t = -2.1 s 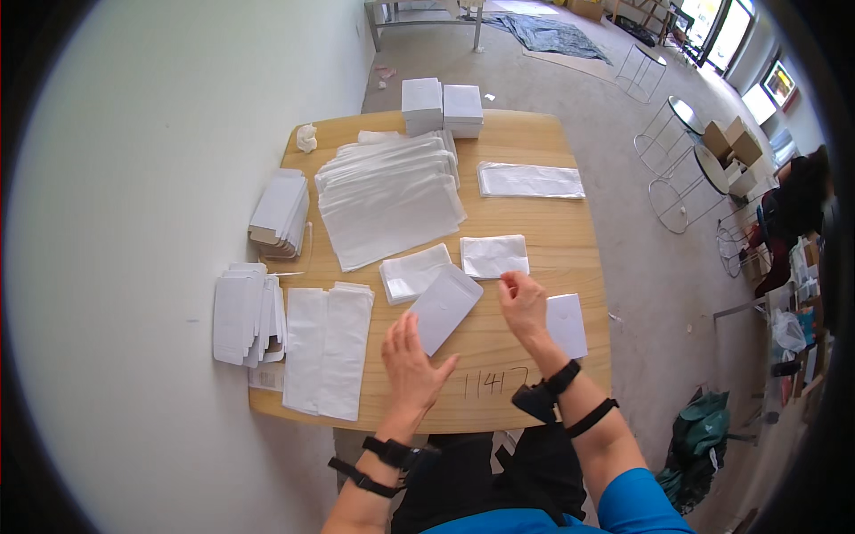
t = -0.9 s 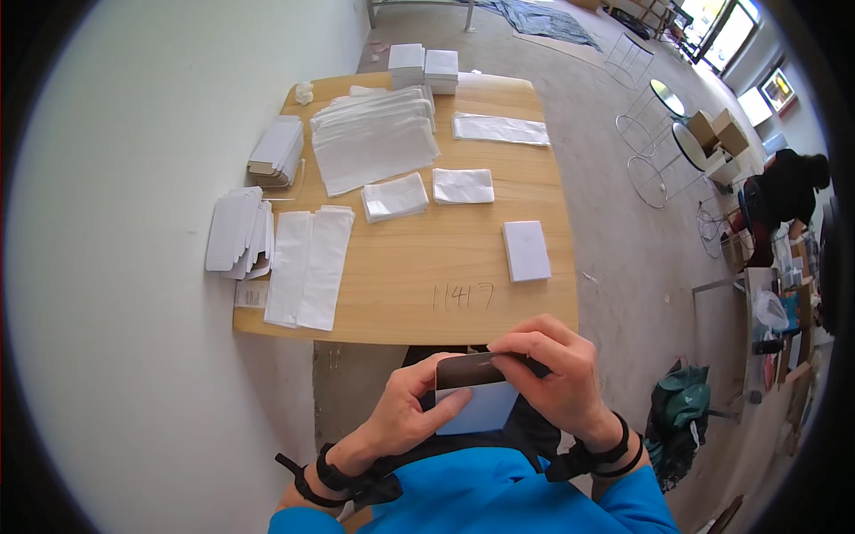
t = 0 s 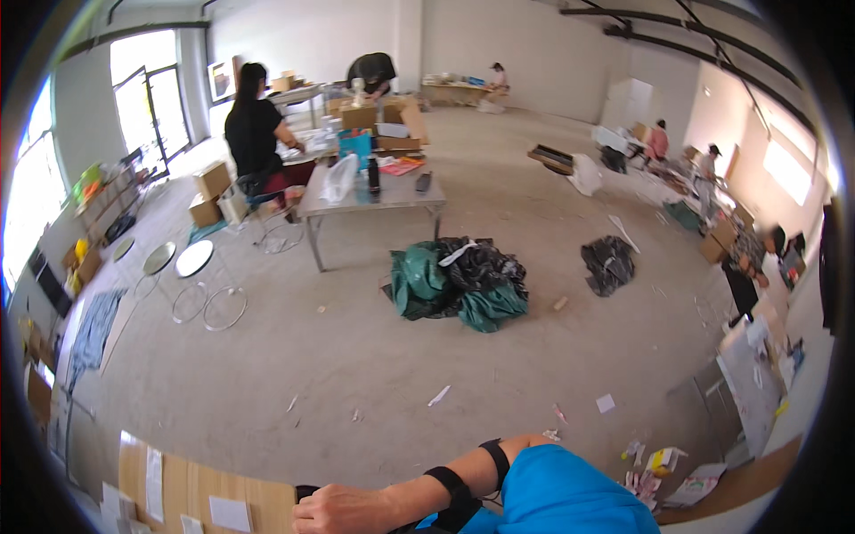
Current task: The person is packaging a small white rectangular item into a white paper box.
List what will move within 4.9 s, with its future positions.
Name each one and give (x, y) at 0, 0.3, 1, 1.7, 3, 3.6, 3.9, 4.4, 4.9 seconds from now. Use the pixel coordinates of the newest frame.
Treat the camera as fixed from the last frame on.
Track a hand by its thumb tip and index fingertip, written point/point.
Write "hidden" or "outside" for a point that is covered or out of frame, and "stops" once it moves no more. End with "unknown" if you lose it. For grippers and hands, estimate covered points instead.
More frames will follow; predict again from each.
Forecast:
stack of folded white bags: (192, 525) (192, 525) (192, 525) (192, 525) (192, 525) outside outside (199, 527) outside
left hand: outside (312, 526)/(321, 522) outside outside outside outside outside outside outside/(225, 533)
right hand: outside/(317, 530) (339, 526)/(339, 517) outside outside outside (204, 519)/(206, 508) (209, 515)/(210, 510) (199, 513)/(197, 506) (204, 523)/(201, 519)

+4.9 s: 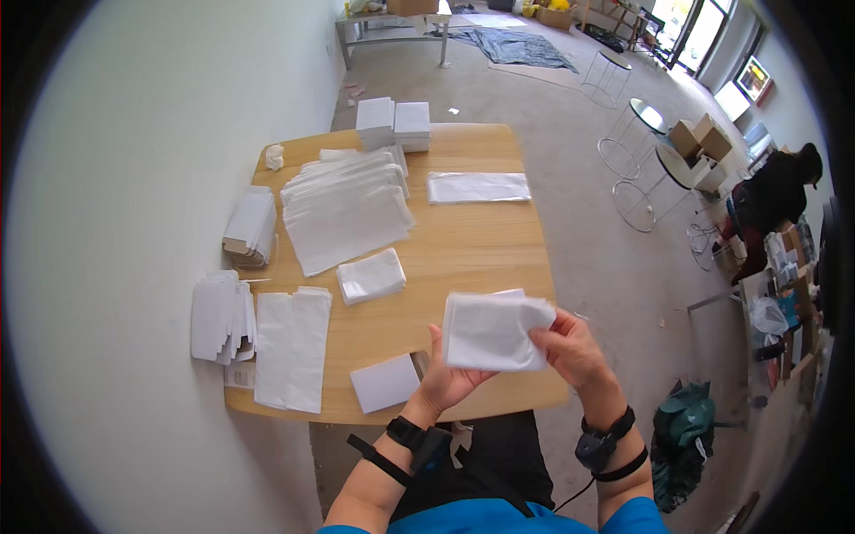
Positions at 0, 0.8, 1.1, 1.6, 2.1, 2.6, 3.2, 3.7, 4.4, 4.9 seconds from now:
stack of folded white bags: (494, 332) (473, 458) (478, 468) (475, 440) (496, 393) (497, 393) (496, 435) (514, 449) (503, 444) (520, 412)
left hand: (428, 322)/(488, 321) (457, 457)/(447, 422) (460, 465)/(428, 423) (454, 443)/(434, 413) (471, 397)/(471, 379) (473, 394)/(476, 384) (464, 435)/(473, 422) (475, 454)/(483, 450) (459, 437)/(476, 421) (480, 426)/(485, 417)
right hand: (531, 329)/(524, 312) (485, 457)/(473, 446) (497, 458)/(490, 444) (494, 446)/(491, 439) (511, 387)/(508, 379) (512, 390)/(509, 384) (505, 439)/(499, 424) (514, 453)/(524, 429) (511, 439)/(494, 431) (537, 416)/(527, 406)

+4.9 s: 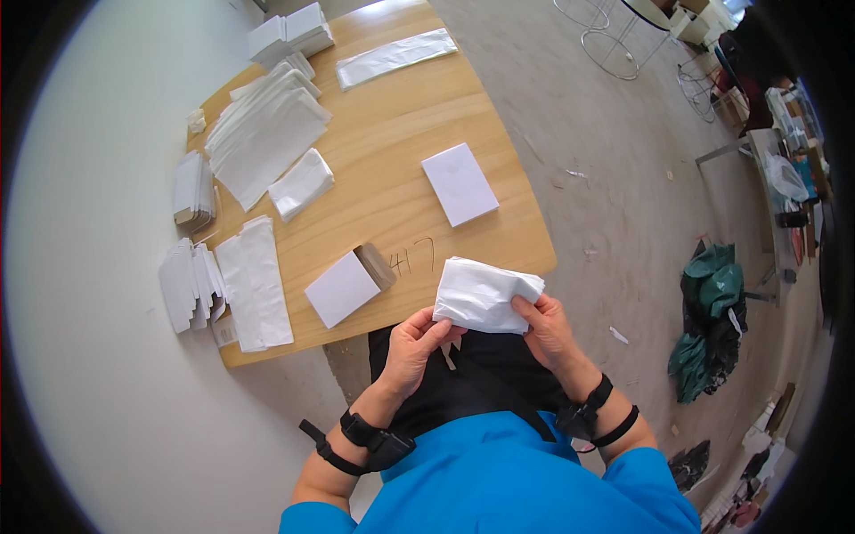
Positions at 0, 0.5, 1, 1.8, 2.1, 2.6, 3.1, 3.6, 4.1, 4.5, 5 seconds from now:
stack of folded white bags: (485, 296) (482, 282) (477, 266) (447, 271) (437, 268) (430, 263) stops
left hand: (446, 321)/(456, 309) (427, 285)/(450, 280) (442, 275)/(447, 261) (439, 259)/(443, 258) (434, 254)/(431, 255) (416, 256)/(395, 246) (411, 244)/(403, 231) (408, 240)/(403, 234) (392, 237)/(389, 233) (399, 242)/(400, 244) (400, 234)/(392, 235)
right hand: (516, 298)/(504, 287) (511, 289)/(503, 278) (506, 272)/(497, 262) (492, 306)/(495, 295) (465, 250)/(463, 239) (450, 240)/(446, 232) (427, 234)/(428, 230) (426, 236)/(427, 232) (428, 231)/(425, 226) (435, 241)/(429, 236) (434, 240)/(431, 234)

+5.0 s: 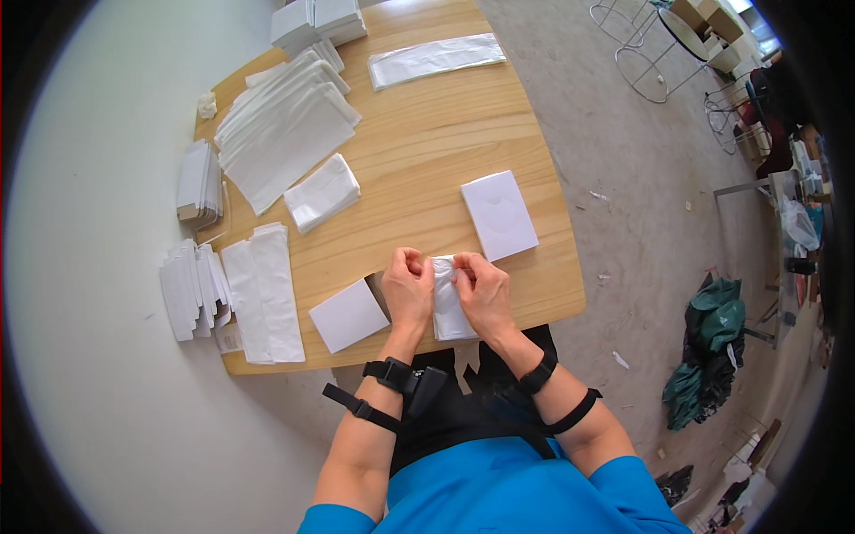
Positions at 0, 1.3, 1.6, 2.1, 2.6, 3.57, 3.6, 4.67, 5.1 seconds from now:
white paper box with open flap: (349, 314) (349, 314) (349, 314) (349, 314) (349, 314) (349, 314) (349, 314) (398, 332) (407, 333)
stack of folded white bags: (453, 298) (469, 307) (481, 326) (497, 306) (492, 296) (483, 366) (482, 369) (477, 334) (470, 347)
left hand: (426, 257)/(416, 257) (456, 291)/(455, 269) (459, 306)/(448, 282) (482, 312)/(491, 302) (473, 300)/(482, 283) (470, 367)/(477, 358) (470, 368)/(476, 359) (394, 355)/(391, 299) (406, 357)/(416, 302)
right hand: (462, 268)/(459, 261) (467, 332)/(464, 323) (486, 340)/(485, 334) (517, 311)/(513, 297) (507, 299)/(503, 288) (498, 371)/(486, 353) (499, 370)/(487, 355) (498, 342)/(487, 327) (487, 354)/(475, 334)

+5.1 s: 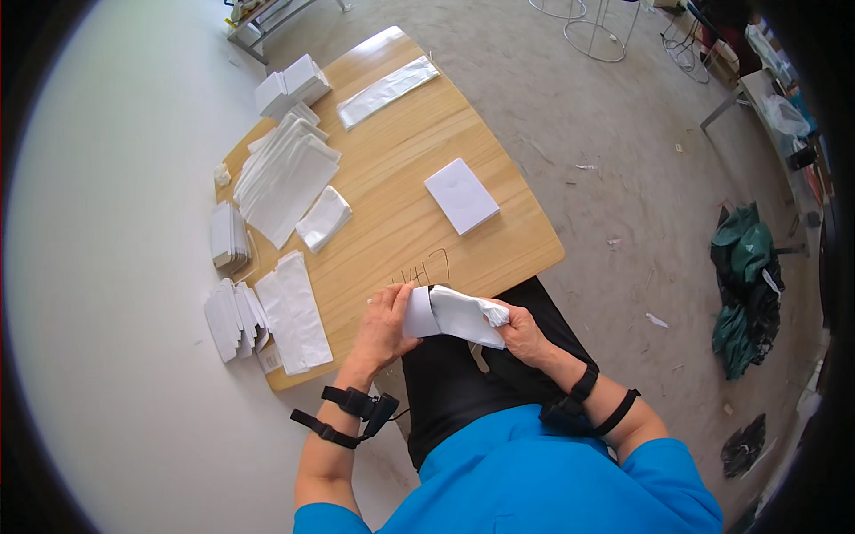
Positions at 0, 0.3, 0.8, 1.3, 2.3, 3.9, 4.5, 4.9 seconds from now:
left hand: (416, 339)/(412, 286) (412, 335)/(411, 282) (443, 333)/(438, 305) (413, 331)/(414, 299) (452, 337)/(455, 309) (420, 333)/(426, 279) (455, 349)/(443, 299) (418, 334)/(426, 280)
right hand: (485, 320)/(470, 304) (479, 314)/(466, 306) (468, 319)/(457, 315) (462, 323)/(465, 310) (482, 318)/(482, 315) (484, 309)/(481, 310) (481, 312)/(480, 311) (471, 309)/(471, 307)

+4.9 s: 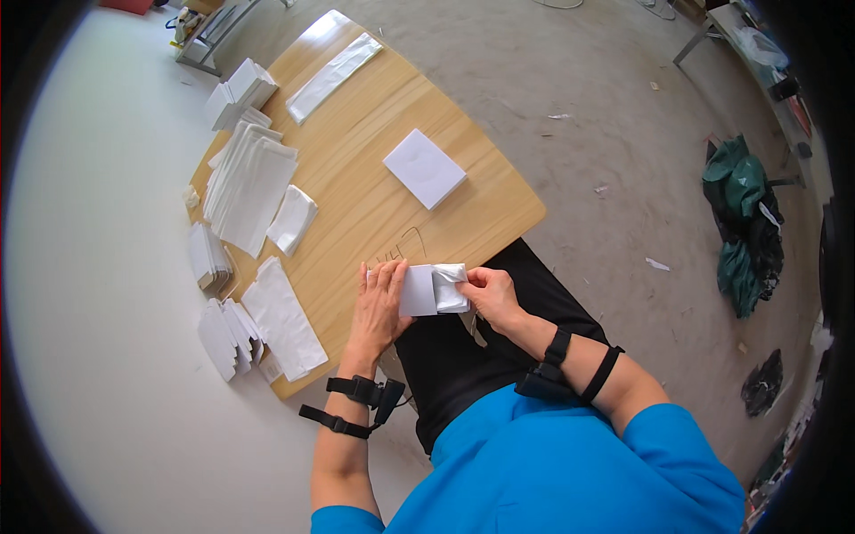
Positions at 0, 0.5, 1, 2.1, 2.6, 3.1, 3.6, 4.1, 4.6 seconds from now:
white paper box with open flap: (406, 290) (419, 294) (422, 300) (427, 300) (463, 382) (453, 441) (455, 496) (466, 512) (484, 507)
stack of folded white bags: (450, 288) (454, 290) (461, 292) (456, 292) (470, 372) (455, 447) (455, 504) (479, 492) (495, 483)
left hand: (406, 318)/(404, 262) (425, 318)/(413, 271) (429, 325)/(418, 275) (434, 329)/(419, 272) (470, 401)/(473, 355) (473, 470)/(479, 392) (470, 520)/(501, 455) outside/(514, 472) (484, 530)/(530, 467)
right hand: (457, 284)/(456, 281) (458, 286)/(459, 282) (463, 292)/(468, 287) (458, 293)/(464, 286) (481, 356)/(481, 351) (492, 450)/(474, 450) (482, 503)/(480, 507) (476, 502)/(447, 496) (488, 494)/(475, 490)

